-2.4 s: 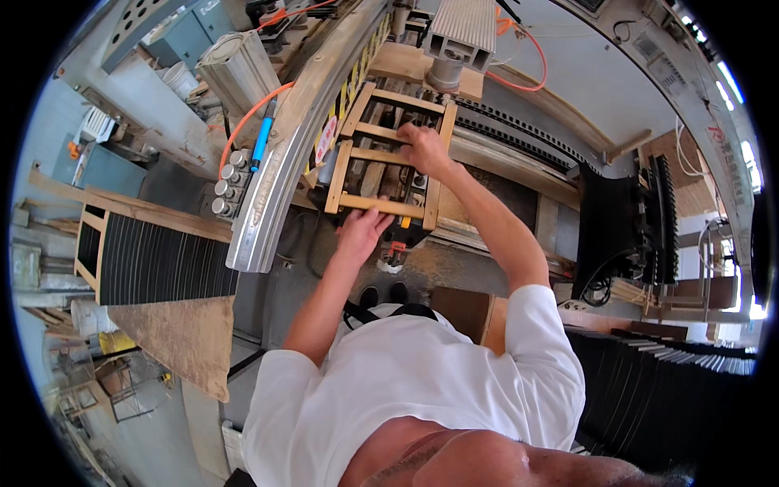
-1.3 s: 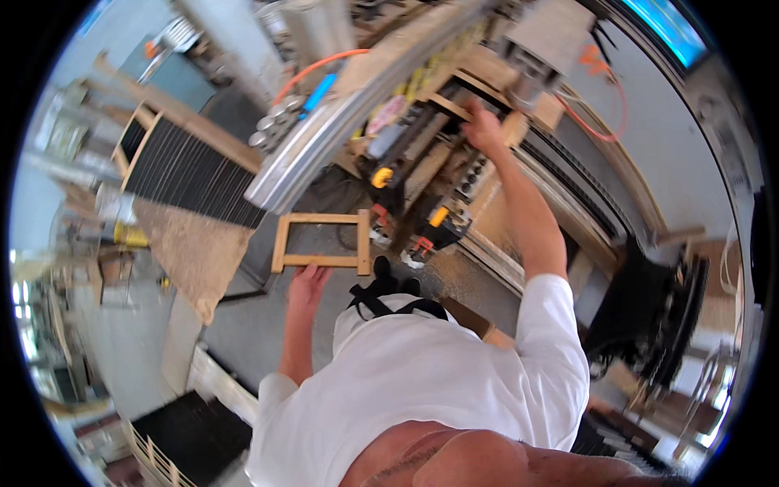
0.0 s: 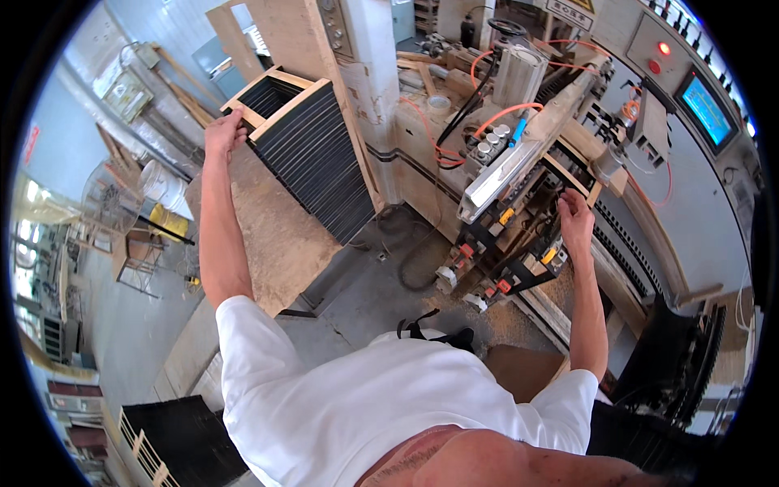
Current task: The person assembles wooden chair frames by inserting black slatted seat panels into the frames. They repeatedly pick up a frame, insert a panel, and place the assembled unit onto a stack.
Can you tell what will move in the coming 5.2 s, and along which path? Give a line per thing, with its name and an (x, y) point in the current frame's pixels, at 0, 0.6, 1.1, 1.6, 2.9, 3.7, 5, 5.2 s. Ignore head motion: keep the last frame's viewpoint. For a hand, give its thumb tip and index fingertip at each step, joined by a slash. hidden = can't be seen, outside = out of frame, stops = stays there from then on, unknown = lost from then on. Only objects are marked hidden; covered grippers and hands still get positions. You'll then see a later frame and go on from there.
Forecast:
wooden frame with black edges: (572, 170) (575, 174) (575, 174) (575, 174) (576, 194) (548, 226) (496, 262) (481, 249)
wooden frame with black edges: hidden hidden hidden hidden (583, 193) (570, 168) stops
left hand: (237, 108)/(239, 117) (443, 244)/(449, 244) (471, 293)/(474, 291) (471, 274)/(474, 274) (545, 208)/(549, 204) (515, 247)/(515, 237) (465, 288)/(466, 275) (452, 280)/(452, 266)

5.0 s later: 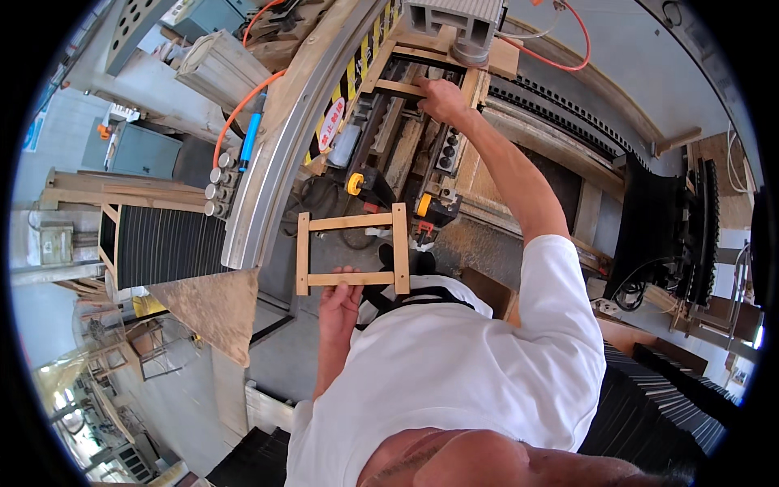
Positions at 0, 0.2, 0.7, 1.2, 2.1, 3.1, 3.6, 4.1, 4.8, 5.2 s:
wooden frame with black edges: (353, 251) (332, 244) (249, 278) (121, 305) (109, 246) (102, 245) stops
wooden frame with black edges: (422, 75) (424, 75) (425, 75) (426, 77) (426, 77) (426, 77) (426, 77) (426, 77) (408, 77) (415, 118)
wooden frame with black edges: hidden hidden hidden hidden hidden hidden hidden hidden (494, 131) (423, 111)
left hand: (343, 284)/(341, 268) (327, 281)/(323, 265) (247, 313)/(240, 296) (123, 335)/(120, 316) (100, 242)/(99, 240) (168, 272)/(172, 260) (362, 300)/(367, 290) (367, 264)/(372, 256) (401, 90)/(406, 94) (409, 141)/(415, 131)
right hand: (426, 103)/(417, 83) (424, 103)/(417, 82) (425, 103)/(421, 85) (373, 225)/(376, 212) (373, 295)/(377, 284) (523, 335)/(540, 326) unknown

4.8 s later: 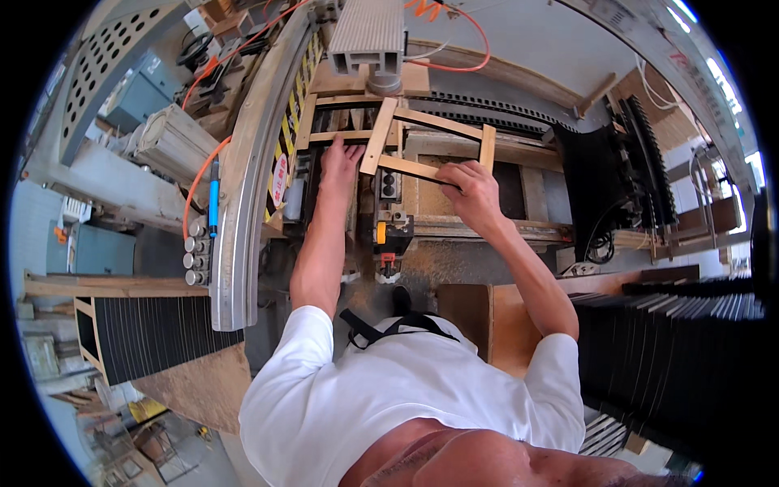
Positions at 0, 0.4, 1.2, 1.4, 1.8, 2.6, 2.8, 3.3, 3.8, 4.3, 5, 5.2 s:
wooden frame with black edges: (342, 121) (357, 156) (343, 255) (341, 271) (311, 296) (129, 383) (83, 357) (92, 315) (86, 320) (84, 329) stops
wooden frame with black edges: (430, 146) (363, 147) (359, 115) (355, 116) (359, 115) (354, 111) (344, 114) (355, 122) stops
left hand: (338, 134)/(342, 138) (356, 178)/(359, 169) (337, 288)/(335, 274) (334, 306)/(332, 291) (312, 327)/(308, 314) (137, 429)/(130, 413) (91, 399)/(89, 390) (78, 344)/(79, 343) (98, 315)/(86, 307) (141, 336)/(137, 322) (349, 332)/(352, 323) (338, 312)/(342, 304)
right hand: (447, 186)/(443, 177) (381, 176)/(379, 165) (365, 141)/(365, 131) (364, 141)/(360, 126) (364, 140)/(356, 122) (367, 135)/(359, 115) (355, 126)/(357, 105) (398, 215)/(400, 203) (453, 223)/(453, 209) unknown

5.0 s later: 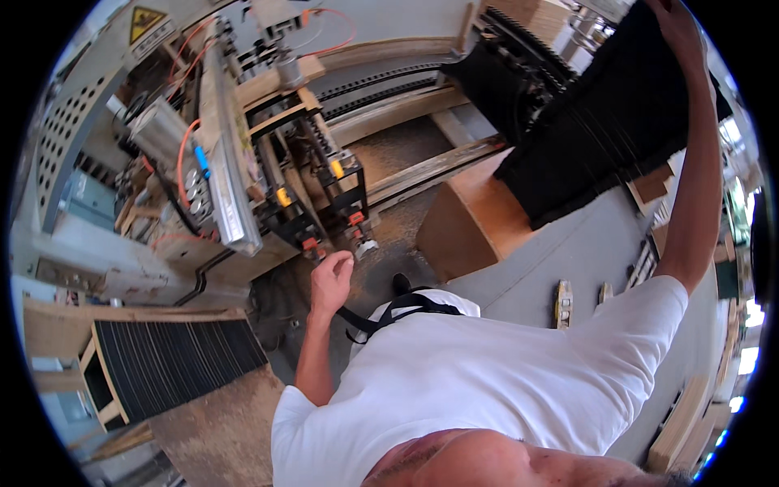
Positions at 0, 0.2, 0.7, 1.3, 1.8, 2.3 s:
wooden frame with black edges: (280, 112) (280, 112) (280, 112) (289, 124) (291, 138) (319, 179)
wooden frame with black edges: hidden outside (364, 90) (298, 112) (284, 110) (273, 111)
left hand: (350, 261)/(349, 254) (333, 253)/(332, 248) (282, 140)/(288, 147) (292, 154)/(290, 149) (295, 169)/(294, 164) (326, 225)/(323, 216)
right hand: outside (488, 22)/(483, 7) (385, 112)/(380, 105) (318, 127)/(312, 122) (303, 124)/(295, 119) (283, 129)/(277, 123)

